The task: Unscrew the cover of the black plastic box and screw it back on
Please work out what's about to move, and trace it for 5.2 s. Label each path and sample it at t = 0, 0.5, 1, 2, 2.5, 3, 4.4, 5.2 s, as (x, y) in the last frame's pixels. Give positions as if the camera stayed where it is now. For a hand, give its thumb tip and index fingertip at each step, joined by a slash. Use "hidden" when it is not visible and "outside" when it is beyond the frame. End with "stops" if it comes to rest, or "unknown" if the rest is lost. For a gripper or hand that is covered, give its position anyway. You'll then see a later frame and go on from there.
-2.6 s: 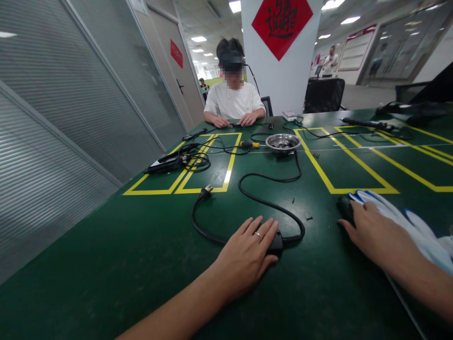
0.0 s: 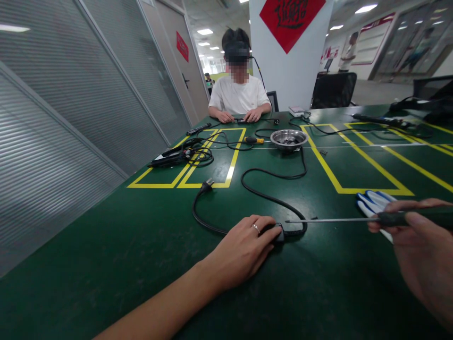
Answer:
green-handled screwdriver: (379, 219) (389, 213) (400, 207) (345, 227) (370, 216) (385, 218) (342, 179) (340, 181)
black plastic box cover: (269, 230) (267, 231) (267, 229) (268, 230) (268, 231) (274, 228) stops
small black screw: (314, 218) (305, 214) (297, 210) hidden hidden hidden hidden hidden
left hand: (271, 247)/(285, 232) (270, 251)/(274, 218) (261, 249)/(265, 220) (257, 230)/(260, 231) (256, 231)/(256, 199) (268, 247)/(288, 230) (271, 243)/(292, 229) (278, 243)/(292, 231)

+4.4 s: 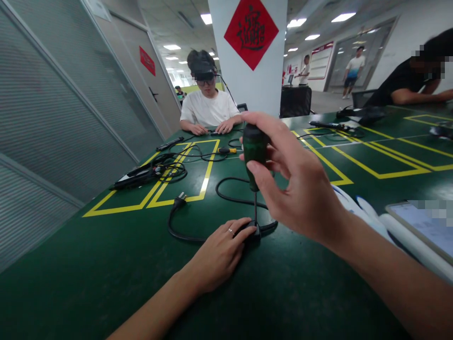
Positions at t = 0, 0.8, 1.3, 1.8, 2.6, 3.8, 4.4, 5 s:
green-handled screwdriver: (255, 181) (257, 183) (261, 180) (266, 179) (264, 171) (245, 180) (227, 192) (165, 207)
black plastic box cover: (248, 231) (246, 230) (248, 231) (247, 230) (244, 231) (239, 233) stops
black plastic box base: (250, 241) (248, 240) (251, 241) (250, 238) (245, 240) (238, 242) (238, 244) (237, 246)
left hand: (242, 245)/(259, 228) (248, 243)/(259, 230) (247, 243)/(259, 229) (248, 244)/(259, 229) (248, 244)/(258, 225) (236, 248)/(239, 226) stops
right hand: (259, 165)/(238, 120) (257, 167)/(251, 121) (261, 165)/(244, 118) (257, 167)/(251, 123) (268, 167)/(259, 112) (250, 181)/(254, 115) (238, 196)/(228, 132) (192, 193)/(155, 135)

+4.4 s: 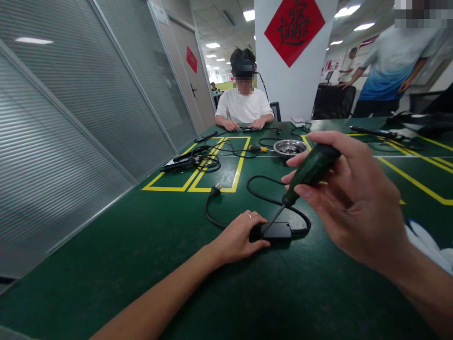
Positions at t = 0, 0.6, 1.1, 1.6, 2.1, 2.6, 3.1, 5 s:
green-handled screwdriver: (294, 192) (265, 196) (274, 194) (353, 208) (338, 234) (338, 233) (363, 240) (363, 240)
black plastic box cover: (273, 230) (272, 231) (272, 231) (272, 231) (244, 212) (243, 213) (267, 228) (307, 202)
black plastic box base: (273, 240) (272, 241) (272, 240) (272, 240) (245, 220) stops
left hand: (270, 245)/(270, 225) (270, 246)/(271, 223) (270, 246)/(270, 226) (278, 248)/(277, 221) (249, 221)/(249, 208) (249, 221)/(250, 207) (273, 243)/(270, 220) (246, 223)/(251, 206)
right hand: (304, 197)/(312, 138) (269, 188)/(254, 136) (275, 192)/(276, 127) (332, 195)/(340, 171) (323, 220)/(327, 206) (317, 219)/(323, 202) (285, 236)/(281, 210) (300, 207)/(302, 198)

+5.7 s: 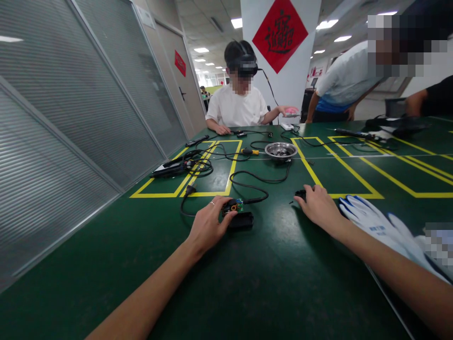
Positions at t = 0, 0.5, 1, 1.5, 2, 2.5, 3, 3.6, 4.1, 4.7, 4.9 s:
green-handled screwdriver: (354, 246) (354, 246) (354, 246) (354, 246) (354, 246) (354, 246) (354, 246) (354, 246) (349, 235) (362, 198) (355, 201)
black plastic box cover: (303, 196) (307, 200) (307, 200) (307, 200) (307, 200) (308, 200) (266, 232) (271, 243) stops
black plastic box base: (239, 221) (254, 222) (274, 251) (272, 253) (273, 252) (274, 252) (271, 250) (273, 252) (274, 251) stops
circuit board with black power cord: (232, 206) (234, 207) (271, 239) (273, 247) (274, 247) (275, 247) hidden hidden hidden hidden hidden
left hand: (235, 211)/(233, 201) (237, 213)/(235, 202) (272, 249)/(269, 229) (270, 259)/(278, 242) (267, 265)/(291, 243) (271, 254)/(280, 232) (269, 241)/(266, 214) (287, 265)/(285, 233) (285, 262)/(284, 226) (275, 256)/(285, 241) (274, 256)/(285, 241)
right hand: (296, 196)/(299, 187) (259, 232)/(254, 220) (304, 244)/(293, 227) (306, 247)/(287, 238) (310, 225)/(302, 211) (313, 209)/(311, 204) (290, 260)/(278, 248) (315, 237)/(305, 227) (330, 220)/(335, 216) (364, 196)/(364, 194) (358, 199)/(357, 195)

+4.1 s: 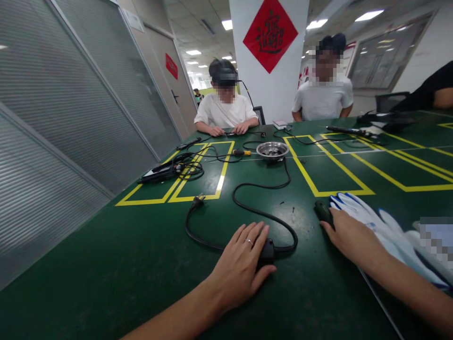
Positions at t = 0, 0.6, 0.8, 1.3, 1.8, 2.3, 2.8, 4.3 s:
green-handled screwdriver: (338, 236) (349, 197) (342, 201) (346, 214) (342, 215) (338, 216) (335, 217) (340, 214)
black plastic box cover: (259, 247) (259, 247) (260, 247) (257, 239) stops
black plastic box base: (260, 258) (262, 256) (262, 256) (260, 248) stops
small black screw: (282, 202) (282, 202) (282, 201) (271, 226) (267, 232) (269, 234) (269, 234) hidden
left hand: (273, 268)/(272, 229) (263, 262)/(273, 245) (262, 262)/(273, 245) (262, 253)/(269, 238) (262, 253)/(269, 238) (261, 254)/(269, 238) (261, 253)/(269, 237) (260, 253)/(272, 231)
right hand: (320, 220)/(325, 216) (352, 195)/(352, 192) (345, 198)/(345, 194) (357, 204)/(360, 203) (350, 206)/(352, 207) (340, 206)/(337, 207) (339, 208)/(333, 209) (348, 204)/(345, 206)

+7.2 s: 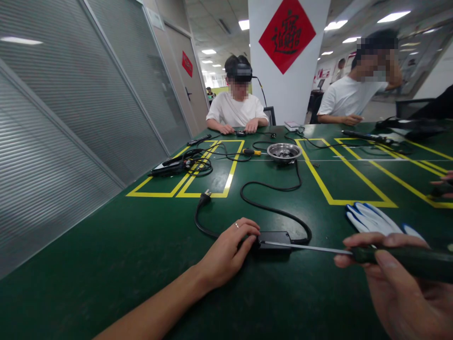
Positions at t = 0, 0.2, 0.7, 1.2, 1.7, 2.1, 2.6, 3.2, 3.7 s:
green-handled screwdriver: (357, 254) (356, 253) (354, 250) (350, 250) (386, 229) (380, 228) (365, 203) (321, 186) (320, 192)
left hand: (254, 238)/(263, 238) (255, 239)/(263, 239) (258, 247)/(261, 248) (261, 253)/(264, 243) (279, 264)/(287, 234) (276, 255)/(289, 243) (278, 255)/(289, 243) (277, 255)/(290, 241) (281, 256)/(289, 240)
right hand: (373, 256)/(383, 244) (368, 256)/(379, 245) (357, 252)/(368, 238) (355, 252)/(363, 240) (401, 221)/(417, 199) (386, 224)/(409, 199) (357, 210)/outside (333, 176)/(332, 123) (327, 180)/(329, 131)

